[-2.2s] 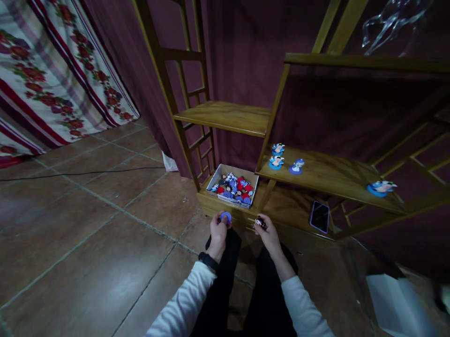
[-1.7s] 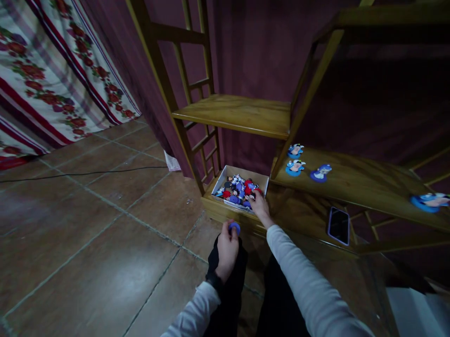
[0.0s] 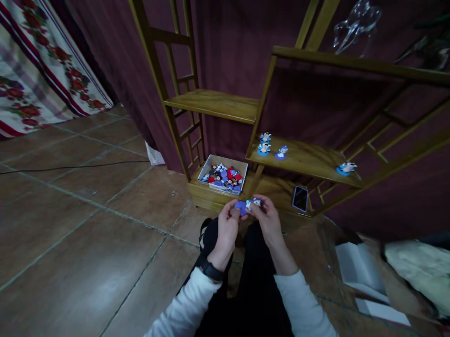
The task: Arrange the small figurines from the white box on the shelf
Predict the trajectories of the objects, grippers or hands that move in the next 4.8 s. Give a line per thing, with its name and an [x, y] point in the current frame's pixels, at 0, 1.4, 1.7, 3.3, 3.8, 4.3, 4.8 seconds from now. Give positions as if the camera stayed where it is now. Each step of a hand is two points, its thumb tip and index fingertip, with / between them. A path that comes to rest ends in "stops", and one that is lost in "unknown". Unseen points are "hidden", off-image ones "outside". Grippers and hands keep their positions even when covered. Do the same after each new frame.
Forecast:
round purple figurine base: [240, 208] [244, 205] [243, 205] [249, 233] [258, 209] [248, 201] [252, 197]
purple and white figurine: [254, 202] [250, 204] [248, 204] [253, 227] [266, 200] [258, 190] [260, 189]
left hand: [241, 208]/[239, 201] [248, 208]/[248, 206] [246, 207]/[245, 208] [253, 224]/[252, 224] [263, 215]/[260, 198] [258, 211]/[251, 190] [261, 206]/[250, 190]
right hand: [253, 205]/[254, 197] [251, 207]/[249, 200] [248, 208]/[245, 201] [257, 232]/[253, 221] [264, 209]/[264, 193] [257, 200]/[253, 183] [261, 196]/[258, 184]

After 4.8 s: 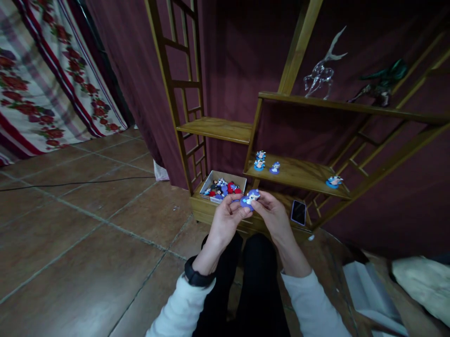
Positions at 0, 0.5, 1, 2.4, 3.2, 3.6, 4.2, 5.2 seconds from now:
purple and white figurine: [252, 197] [252, 192] [248, 186] [247, 193] [248, 199] [240, 196] [244, 195] [250, 201]
left hand: [252, 210]/[244, 198] [250, 205]/[245, 194] [247, 199]/[241, 188] [246, 202]/[242, 197] [248, 209]/[243, 201] [241, 205]/[237, 196] [244, 207]/[241, 196] [250, 213]/[245, 201]
right hand: [253, 202]/[251, 193] [252, 198]/[250, 190] [254, 193]/[252, 191] [250, 201]/[250, 194] [250, 203]/[246, 193] [244, 204]/[243, 189] [248, 202]/[246, 198] [250, 208]/[250, 196]

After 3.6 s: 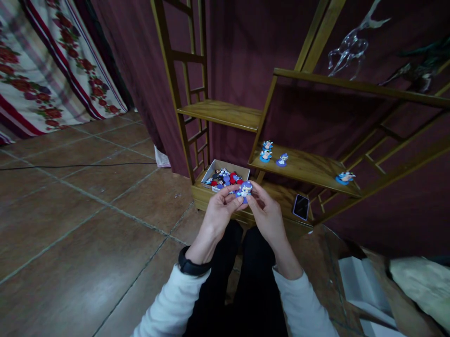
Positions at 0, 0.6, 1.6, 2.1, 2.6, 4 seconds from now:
round purple figurine base: [243, 198] [247, 195] [249, 201] [258, 210] [260, 212] [268, 197]
purple and white figurine: [246, 189] [250, 188] [256, 195] [266, 203] [268, 203] [270, 192]
left hand: [246, 198]/[242, 189] [250, 201]/[246, 188] [256, 207]/[251, 194] [265, 217]/[259, 204] [267, 217]/[260, 204] [270, 200]/[267, 192]
right hand: [250, 197]/[250, 181] [254, 196]/[251, 191] [256, 202]/[256, 189] [263, 209]/[264, 199] [265, 210]/[265, 199] [270, 202]/[272, 190]

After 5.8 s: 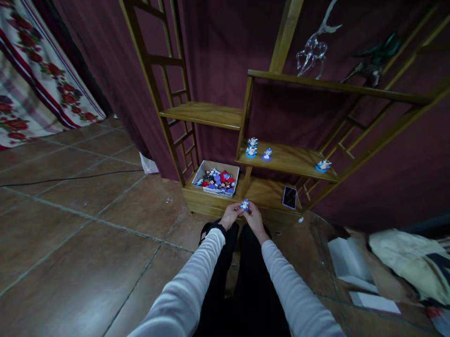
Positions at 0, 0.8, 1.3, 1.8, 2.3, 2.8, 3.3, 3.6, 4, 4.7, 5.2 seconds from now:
round purple figurine base: [244, 208] [241, 205] [243, 206] [244, 206] [242, 204] [243, 203] [241, 203] [241, 206] [250, 190] [259, 184] [253, 175]
purple and white figurine: [245, 204] [243, 202] [245, 203] [246, 203] [244, 200] [244, 199] [244, 200] [244, 202] [259, 180] [274, 183] [248, 165]
left hand: [248, 210]/[247, 205] [243, 208]/[240, 205] [245, 208]/[242, 203] [245, 208]/[242, 204] [244, 205]/[242, 202] [245, 203]/[241, 202] [243, 206]/[240, 202] [243, 207]/[240, 200] [251, 196]/[246, 182] [265, 196]/[253, 176] [249, 181]/[245, 171]
right hand: [245, 211]/[246, 202] [244, 207]/[244, 201] [246, 206]/[246, 201] [246, 206]/[246, 201] [246, 205]/[247, 200] [247, 204]/[247, 199] [245, 205]/[246, 200] [247, 204]/[248, 198] [261, 191]/[264, 173] [272, 191]/[270, 170] [261, 179]/[259, 163]

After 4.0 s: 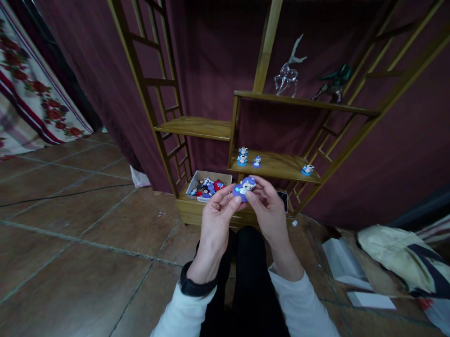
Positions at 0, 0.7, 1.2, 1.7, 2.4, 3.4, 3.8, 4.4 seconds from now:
round purple figurine base: [240, 194] [248, 187] [243, 181] [242, 180] [235, 188] [263, 188] [275, 181] [290, 173]
purple and white figurine: [247, 184] [260, 185] [238, 172] [237, 172] [241, 184] [267, 182] [277, 175] [295, 168]
left hand: [242, 199]/[237, 187] [252, 197]/[242, 181] [239, 186]/[236, 177] [241, 187]/[237, 178] [240, 194]/[236, 182] [268, 191]/[262, 184] [279, 184]/[272, 177] [292, 177]/[291, 169]
right hand: [250, 193]/[252, 178] [259, 192]/[256, 175] [249, 183]/[247, 170] [246, 185]/[246, 173] [241, 190]/[239, 182] [267, 188]/[265, 183] [278, 182]/[275, 177] [294, 173]/[292, 170]

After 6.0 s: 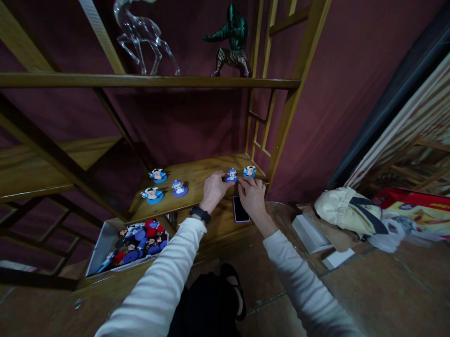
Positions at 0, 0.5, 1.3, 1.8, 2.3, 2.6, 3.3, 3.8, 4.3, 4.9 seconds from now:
left hand: [234, 183]/[229, 177] [234, 184]/[230, 178] [233, 183]/[229, 179] [219, 197]/[217, 184] [176, 270]/[180, 255] [167, 285]/[172, 271] [165, 294]/[172, 281] [153, 300]/[160, 284] [102, 293]/[107, 285] [108, 256]/[112, 249]
right hand: [241, 186]/[237, 180] [240, 187]/[237, 181] [239, 187]/[237, 181] [240, 189]/[237, 182] [219, 194]/[216, 187] [190, 194]/[192, 185] [175, 199]/[182, 184] [165, 231]/[163, 212] [161, 276]/[146, 271] [161, 270]/[147, 268]

